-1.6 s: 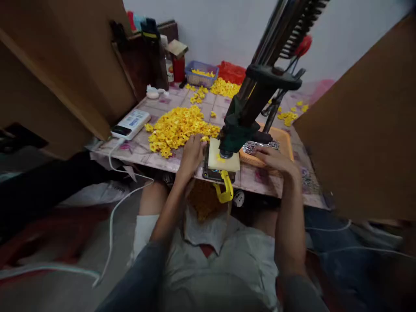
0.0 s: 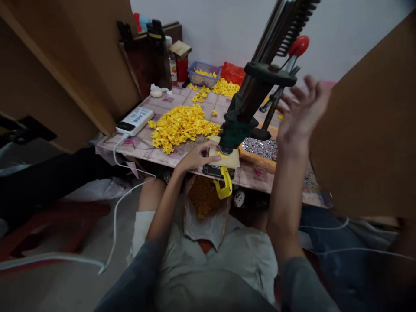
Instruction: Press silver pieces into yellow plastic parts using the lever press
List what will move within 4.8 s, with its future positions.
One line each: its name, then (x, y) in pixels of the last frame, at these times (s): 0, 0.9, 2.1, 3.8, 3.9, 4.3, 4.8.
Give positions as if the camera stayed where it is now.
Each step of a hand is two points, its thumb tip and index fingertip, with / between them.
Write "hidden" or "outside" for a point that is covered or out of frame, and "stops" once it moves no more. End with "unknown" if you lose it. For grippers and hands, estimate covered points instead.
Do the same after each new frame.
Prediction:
press lever with red knob: (288, 74) (288, 74) (288, 74) (334, 131) (325, 118) (287, 77) (287, 77)
yellow plastic part: hidden hidden (215, 140) (223, 154) stops
yellow plastic part: hidden hidden hidden hidden hidden (192, 148) (215, 142)
left hand: (222, 159)/(220, 153) (205, 143)/(209, 139) (216, 141)/(210, 138) (207, 146)/(204, 140) (195, 142)/(193, 140) (199, 151)/(195, 146) (218, 147)/(218, 142)

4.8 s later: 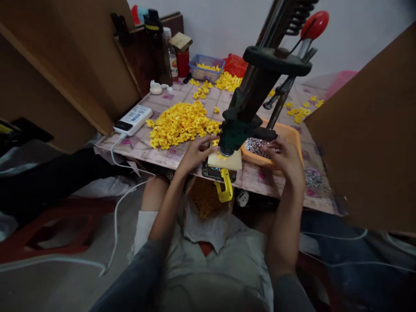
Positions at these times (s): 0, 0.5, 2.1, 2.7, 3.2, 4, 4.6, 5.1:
yellow plastic part: (215, 142) (217, 150) (220, 158) (220, 158) (220, 158) (220, 158) hidden hidden
yellow plastic part: hidden hidden hidden (205, 137) (214, 141) (217, 156) (222, 157) (221, 158)
left hand: (218, 148)/(219, 142) (221, 154)/(220, 150) (193, 144)/(192, 140) (210, 139)/(206, 138) (216, 146)/(215, 138) (223, 166)/(221, 155) (222, 159)/(220, 142) (197, 146)/(201, 146)
right hand: (261, 146)/(262, 146) (232, 161)/(227, 161) (259, 143)/(257, 149) (259, 144)/(258, 149) (259, 148)/(255, 148) (224, 163)/(218, 161) (304, 42)/(276, 57) (282, 120)/(270, 124)

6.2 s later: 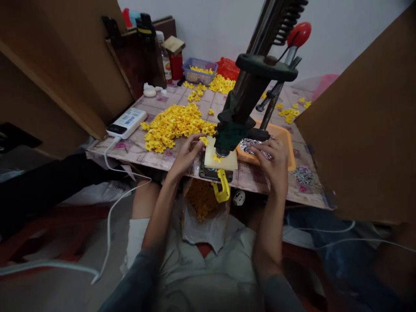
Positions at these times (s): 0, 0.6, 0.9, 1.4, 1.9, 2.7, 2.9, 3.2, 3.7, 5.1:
press lever with red knob: (283, 74) (283, 74) (283, 74) (317, 65) (282, 74) stops
yellow plastic part: (217, 159) (219, 170) hidden hidden hidden hidden hidden hidden hidden hidden
yellow plastic part: (204, 140) (217, 158) (215, 159) (217, 158) (217, 158) (217, 158) (217, 158) (217, 158) (217, 163) hidden
yellow plastic part: hidden hidden hidden hidden hidden (209, 143) (209, 145) (209, 147) (210, 151) (219, 157)
left hand: (203, 140)/(203, 135) (217, 161)/(213, 154) (217, 163)/(213, 156) (201, 154)/(194, 142) (184, 146)/(182, 139) (209, 148)/(212, 142) (209, 150)/(212, 144) (213, 151)/(213, 149) (215, 156)/(214, 150) (194, 149)/(192, 145)
right hand: (251, 148)/(248, 148) (226, 162)/(220, 161) (224, 165)/(218, 160) (365, 54)/(282, 62) unknown

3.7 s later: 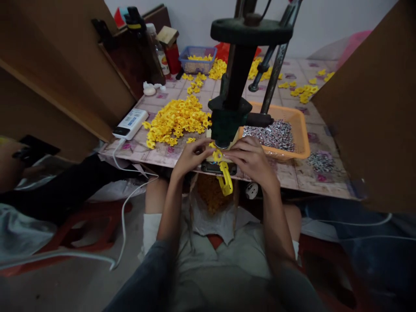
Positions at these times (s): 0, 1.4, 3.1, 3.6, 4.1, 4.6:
press lever with red knob: (283, 48) (283, 48) (283, 48) (347, 67) (283, 43) (283, 43)
yellow plastic part: (213, 145) (222, 150) hidden hidden hidden hidden
yellow plastic part: hidden (192, 142) (216, 147) stops
yellow plastic part: hidden hidden hidden hidden (180, 128) (212, 141)
left hand: (216, 149)/(215, 143) (196, 144)/(194, 140) (219, 155)/(217, 145) (178, 137)/(173, 131) (184, 129)/(179, 120) (211, 144)/(211, 137)
right hand: (227, 155)/(222, 156) (261, 119)/(259, 134) (223, 116)/(227, 98) (309, 108)/(265, 100) (255, 140)/(256, 145) (262, 129)/(262, 133)

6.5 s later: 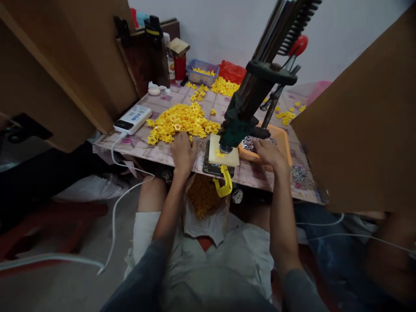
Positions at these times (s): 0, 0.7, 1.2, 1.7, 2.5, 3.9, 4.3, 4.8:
yellow plastic part: (190, 139) (213, 143) (215, 157) (221, 152) (223, 153) (223, 158) (205, 206) hidden
yellow plastic part: hidden hidden hidden hidden (180, 141) (221, 147) (221, 152) (218, 155)
left hand: (197, 137)/(192, 136) (217, 149)/(216, 143) (222, 163)/(220, 153) (222, 154)/(218, 140) (185, 146)/(180, 148) (220, 156)/(218, 150) (222, 163)/(219, 154) (223, 159)/(221, 151)

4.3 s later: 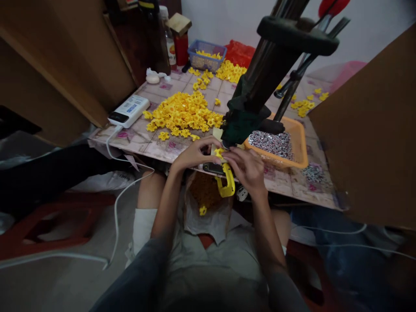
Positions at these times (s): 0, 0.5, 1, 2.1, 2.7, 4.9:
press lever with red knob: (306, 57) (306, 57) (329, 35) (309, 56) (309, 56) (375, 134)
left hand: (224, 162)/(222, 150) (226, 157)/(224, 147) (226, 156)/(222, 146) (216, 140)/(220, 126) (201, 129)/(207, 132) (197, 141)/(194, 136)

